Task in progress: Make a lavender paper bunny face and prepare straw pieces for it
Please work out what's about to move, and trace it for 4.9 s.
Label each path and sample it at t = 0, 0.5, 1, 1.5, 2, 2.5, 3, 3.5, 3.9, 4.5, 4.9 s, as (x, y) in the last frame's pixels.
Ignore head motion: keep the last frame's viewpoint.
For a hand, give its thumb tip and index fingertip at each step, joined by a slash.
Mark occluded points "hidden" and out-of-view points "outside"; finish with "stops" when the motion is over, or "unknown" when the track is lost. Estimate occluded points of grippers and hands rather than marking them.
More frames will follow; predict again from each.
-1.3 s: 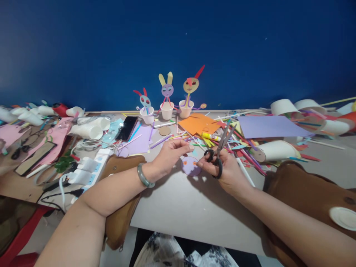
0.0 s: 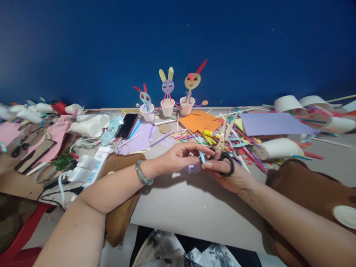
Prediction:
black-handled scissors: (220, 150) (220, 150) (219, 149) (227, 150) (230, 148) (230, 148) (229, 149) (229, 149) (229, 148) (215, 152) (207, 158)
light blue paper ear: (202, 157) (202, 164) (203, 161) (199, 158) (201, 158) (201, 158) (200, 158) (200, 158) (197, 148) (192, 142) (191, 141)
left hand: (205, 162)/(212, 156) (211, 167)/(207, 166) (211, 162)/(201, 161) (200, 157)/(194, 158) (209, 158)/(196, 158) (212, 157)/(197, 160) (208, 158)/(197, 160) (208, 157)/(196, 159) (200, 147)/(191, 151) (198, 143)/(188, 148) (197, 141)/(186, 145)
right hand: (202, 162)/(207, 161) (205, 168)/(210, 168) (206, 165)/(208, 166) (199, 159)/(212, 156) (202, 156)/(211, 157) (202, 156)/(211, 157) (200, 160)/(210, 158) (201, 157)/(211, 156) (202, 155)/(211, 154) (200, 157)/(213, 150) (193, 167)/(209, 163)

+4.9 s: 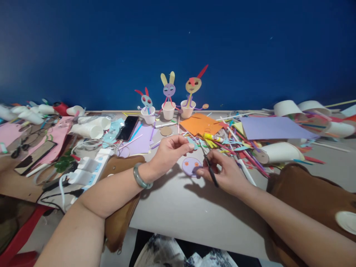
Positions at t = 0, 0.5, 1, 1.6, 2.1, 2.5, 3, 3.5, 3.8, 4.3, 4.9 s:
black-handled scissors: (208, 162) (204, 163) (203, 163) (202, 163) (202, 162) (202, 162) (202, 161) (209, 151) (215, 144) (213, 155) hidden
light blue paper ear: (192, 144) (191, 145) (191, 144) (191, 143) (191, 143) (191, 143) (190, 143) (190, 147) (188, 146) (192, 153) (197, 157)
left hand: (198, 144)/(187, 148) (196, 145)/(187, 148) (196, 146)/(187, 149) (195, 145)/(187, 147) (196, 146)/(187, 148) (196, 146)/(187, 148) (195, 144)/(186, 147) (193, 146)/(187, 149) (190, 148)/(185, 150) (196, 156)/(188, 153) (198, 161)/(191, 154)
right hand: (194, 170)/(210, 167) (192, 173)/(208, 172) (191, 173)/(207, 172) (193, 172)/(206, 173) (192, 171)/(206, 173) (192, 172)/(206, 174) (191, 172)/(208, 174) (204, 158)/(217, 150) (217, 151)/(228, 148) (219, 161)/(224, 155) (200, 157)/(201, 158)

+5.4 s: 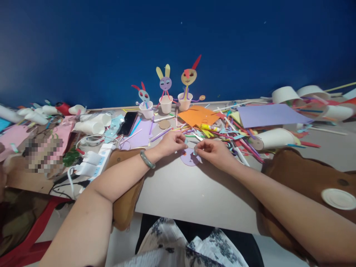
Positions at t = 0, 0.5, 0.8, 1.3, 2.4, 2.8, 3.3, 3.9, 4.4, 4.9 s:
yellow glue stick: (210, 128) (210, 128) (210, 128) (210, 128) (207, 127) (208, 127) (200, 122) (198, 122) stops
light blue paper ear: (188, 145) (184, 140) (187, 146) (179, 146) (175, 144) stops
light blue paper ear: (194, 150) (195, 150) (194, 150) (194, 148) (179, 143) stops
left hand: (188, 148)/(184, 144) (184, 144)/(182, 143) (187, 148)/(184, 151) (177, 146)/(177, 151) (170, 141)/(172, 139) (187, 165)/(189, 163) (200, 144)/(187, 146) (191, 130)/(186, 135) (189, 132)/(186, 134) (189, 131)/(187, 131)
right hand: (194, 149)/(196, 152) (196, 149)/(197, 150) (194, 148)/(197, 149) (195, 146)/(198, 147) (206, 128)/(208, 126) (210, 128)/(211, 129) (197, 125)/(205, 125) (196, 121)/(202, 126) (194, 124)/(198, 129) (196, 121)/(198, 127)

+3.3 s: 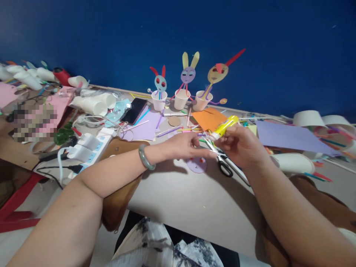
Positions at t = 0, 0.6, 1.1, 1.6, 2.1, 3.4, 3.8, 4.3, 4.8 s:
yellow glue stick: (224, 128) (221, 128) (217, 131) (219, 130) (215, 131) (237, 122) (235, 123) (234, 122) (231, 124)
left hand: (218, 153)/(199, 151) (216, 136)/(203, 139) (210, 137)/(204, 138) (211, 136)/(206, 136) (209, 139)/(207, 138) (182, 123)/(181, 129) (182, 125)/(179, 128) (187, 120)/(181, 118) (187, 113)/(188, 120)
right hand: (219, 131)/(228, 133) (220, 126)/(224, 133) (216, 128)/(218, 135) (219, 126)/(220, 133) (217, 129)/(216, 133) (238, 120)/(243, 128) (235, 120)/(239, 125) (234, 119)/(238, 127) (230, 121)/(235, 128)

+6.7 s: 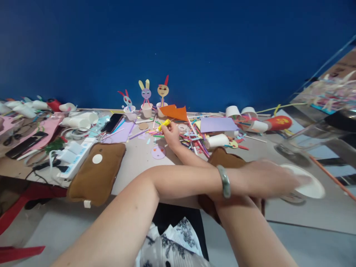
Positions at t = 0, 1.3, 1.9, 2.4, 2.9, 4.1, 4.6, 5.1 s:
yellow glue stick: (164, 125) (167, 121) (164, 122) (169, 119) (170, 119) (152, 126) (159, 130) (165, 134)
left hand: (270, 176)/(280, 183) (160, 170)/(163, 171) (154, 161)/(157, 161) (150, 160)/(154, 160) (150, 143)/(152, 143) (150, 125)/(153, 130) (146, 123)/(145, 125) (146, 128)/(145, 117)
right hand: (162, 126)/(165, 127) (165, 121)/(167, 122) (161, 124)/(164, 124) (168, 120)/(170, 121) (169, 120)/(172, 121) (150, 127)/(153, 131) unknown

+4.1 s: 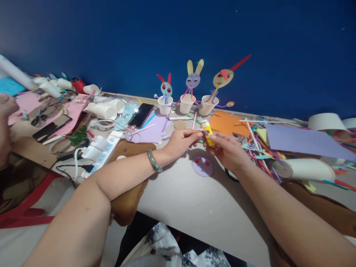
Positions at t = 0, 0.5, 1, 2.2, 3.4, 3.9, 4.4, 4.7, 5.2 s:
yellow glue stick: (208, 133) (209, 138) (210, 141) (223, 133) (216, 133) (235, 135) (243, 132) (235, 134) (221, 138)
light blue paper ear: (188, 147) (188, 147) (188, 147) hidden hidden hidden hidden (205, 140) (201, 148)
green straw: (203, 143) (203, 143) (203, 143) (203, 143) (203, 143) (208, 145) (214, 125) (219, 126) (219, 126)
left hand: (207, 132)/(205, 138) (197, 128)/(193, 130) (187, 130)/(186, 115) (193, 137)/(197, 132) (190, 145)/(195, 145) (193, 145)/(196, 144) (194, 147)/(196, 146) (206, 144)/(202, 145) (200, 146)/(196, 150)

